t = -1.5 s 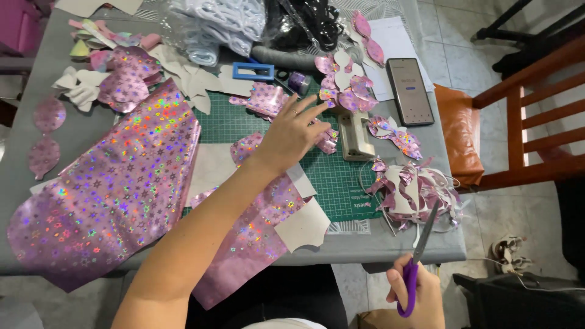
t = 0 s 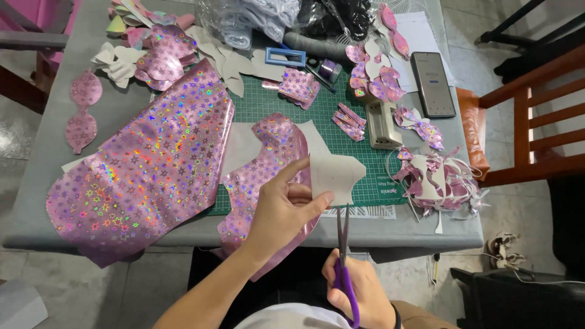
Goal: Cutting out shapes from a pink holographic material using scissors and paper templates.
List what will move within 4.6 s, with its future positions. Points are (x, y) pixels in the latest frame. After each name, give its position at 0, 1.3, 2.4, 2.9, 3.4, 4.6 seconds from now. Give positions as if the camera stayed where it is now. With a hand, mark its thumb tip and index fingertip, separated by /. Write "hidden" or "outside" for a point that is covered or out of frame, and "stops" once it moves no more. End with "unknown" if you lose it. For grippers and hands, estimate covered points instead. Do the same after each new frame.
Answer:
purple-handled scissors: (343, 267) (349, 251) (363, 256) (351, 251) stops
pink holographic sheet with traced white backing: (279, 178) (288, 179) (300, 185) (297, 192) stops
left hand: (330, 197)/(319, 161) (343, 208)/(331, 168) (358, 213)/(342, 191) (347, 219)/(327, 205) (345, 218)/(325, 201) (343, 219)/(327, 196)
right hand: (331, 293)/(335, 284) (330, 266)/(342, 266) (345, 281)/(351, 275) (336, 279)/(329, 268) (336, 273)/(331, 271) (340, 279)/(334, 269)

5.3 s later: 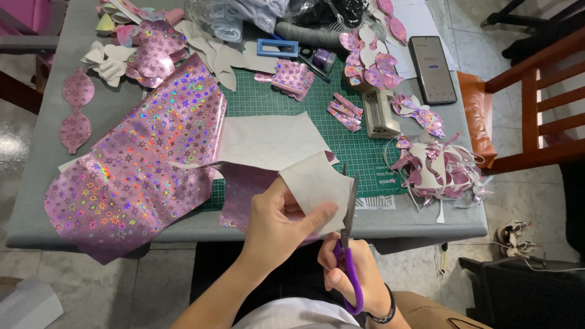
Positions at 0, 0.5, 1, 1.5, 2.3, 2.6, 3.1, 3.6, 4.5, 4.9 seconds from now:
purple-handled scissors: (346, 245) (346, 245) (349, 250) (350, 249) (350, 250) (349, 250) (349, 249) (354, 251) (354, 249) (357, 248)
pink holographic sheet with traced white backing: (288, 185) (289, 185) (289, 186) (288, 186) (292, 188) (292, 188) (294, 190) (296, 191) stops
left hand: (333, 209)/(319, 182) (331, 214)/(322, 186) (330, 218)/(317, 188) (330, 222)/(317, 193) (329, 218)/(323, 192) (328, 218)/(322, 191) (329, 223)/(324, 199) (327, 225)/(322, 205) (326, 234)/(318, 212) (325, 228)/(328, 202)
right hand: (333, 272)/(337, 271) (337, 275)/(338, 269) (341, 281)/(339, 271) (344, 280)/(342, 273) (348, 287)/(342, 273) (346, 285)/(347, 277) (354, 291)/(345, 273) (353, 289)/(360, 275) (358, 290)/(363, 271) (361, 289)/(367, 270)

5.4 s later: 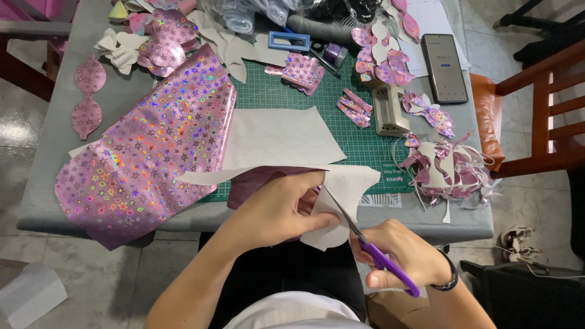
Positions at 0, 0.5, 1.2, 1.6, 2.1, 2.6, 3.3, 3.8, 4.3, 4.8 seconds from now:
purple-handled scissors: (365, 241) (365, 241) (354, 248) (357, 256) (354, 257) (353, 258) (358, 241) (343, 246) stops
pink holographic sheet with traced white backing: (309, 181) (307, 181) (283, 186) (283, 187) (283, 186) (291, 183) (283, 194) (283, 199) (280, 201) (278, 201)
left hand: (334, 223)/(342, 201) (338, 218)/(320, 208) (331, 216)/(316, 191) (332, 219)/(319, 192) (332, 219)/(321, 197) (337, 219)/(323, 210) (335, 209)/(327, 212) (340, 208)/(324, 247) (338, 210)/(324, 249) (334, 209)/(330, 219)
right hand: (372, 283)/(372, 262) (367, 280)/(375, 264) (331, 270)/(336, 267) (337, 275)/(340, 283) (340, 276)/(338, 277) (331, 267)/(344, 272) (341, 276)/(342, 273) (320, 260)/(322, 258) (320, 261)/(325, 257) (322, 262)/(330, 261)

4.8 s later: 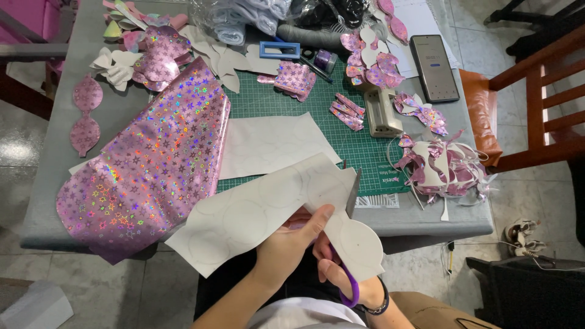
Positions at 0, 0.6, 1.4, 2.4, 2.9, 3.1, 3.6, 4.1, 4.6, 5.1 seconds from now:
purple-handled scissors: (342, 245) (350, 233) (353, 230) (349, 242) (348, 243) (348, 243) (348, 242) (349, 242) stops
pink holographic sheet with traced white backing: (274, 205) (272, 205) (269, 203) (268, 200) stops
left hand: (330, 210)/(327, 220) (330, 211)/(328, 211) (327, 215)/(326, 216) (327, 215)/(322, 204) (322, 214)/(314, 192) (326, 219)/(319, 204) (325, 220)/(318, 203) (324, 222)/(322, 207) (324, 224)/(317, 208) (321, 219)/(316, 199)
right hand: (321, 263)/(330, 262) (327, 260)/(326, 261) (339, 275)/(354, 264) (333, 262)/(345, 262) (341, 274)/(350, 269) (330, 269)/(343, 267) (331, 271)/(346, 267) (335, 270)/(348, 263) (347, 271)/(359, 266) (346, 275)/(356, 266)

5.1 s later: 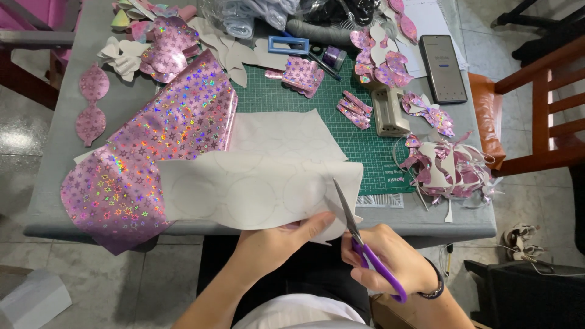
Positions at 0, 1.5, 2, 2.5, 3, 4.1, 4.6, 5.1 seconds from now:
purple-handled scissors: (359, 242) (360, 236) (354, 240) (345, 248) (343, 248) (347, 245) (348, 246) (367, 248)
pink holographic sheet with traced white backing: (271, 194) (276, 189) (274, 198) (270, 210) (270, 211) (274, 210) (270, 211) (286, 204)
left hand: (328, 217)/(322, 196) (329, 221)/(322, 197) (320, 212)/(301, 184) (322, 217)/(303, 245) (321, 220)/(314, 198) (326, 223)/(327, 254) (289, 254)/(289, 252) (255, 206)/(267, 171)
right hand: (352, 274)/(361, 265) (358, 267)/(365, 257) (336, 264)/(349, 263) (335, 280)/(321, 270) (330, 276)/(332, 271) (329, 270)/(334, 276) (333, 270)/(339, 275) (357, 277)/(366, 267)

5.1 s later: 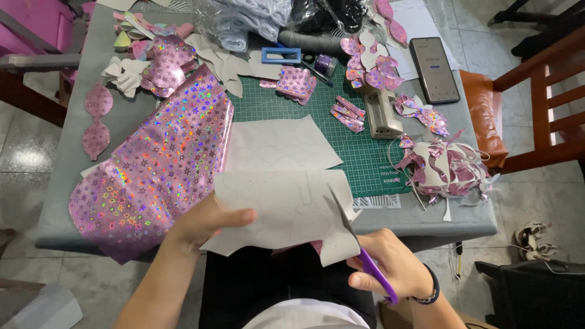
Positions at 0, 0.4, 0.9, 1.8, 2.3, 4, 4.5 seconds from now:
purple-handled scissors: (362, 250) (376, 249) (357, 241) (356, 238) (354, 232) hidden (349, 241)
pink holographic sheet with traced white backing: (283, 210) (295, 207) (287, 191) (292, 204) (290, 208) (284, 216) (278, 219)
left hand: (252, 213)/(264, 179) (284, 205)/(280, 176) (286, 207)/(263, 164) (295, 211)/(273, 182) (295, 229)/(261, 192) (292, 241)/(272, 208) (285, 242)/(267, 210)
right hand: (351, 279)/(362, 269) (366, 269)/(372, 267) (354, 264)/(359, 260) (337, 260)/(347, 257) (312, 286)/(320, 285) unknown

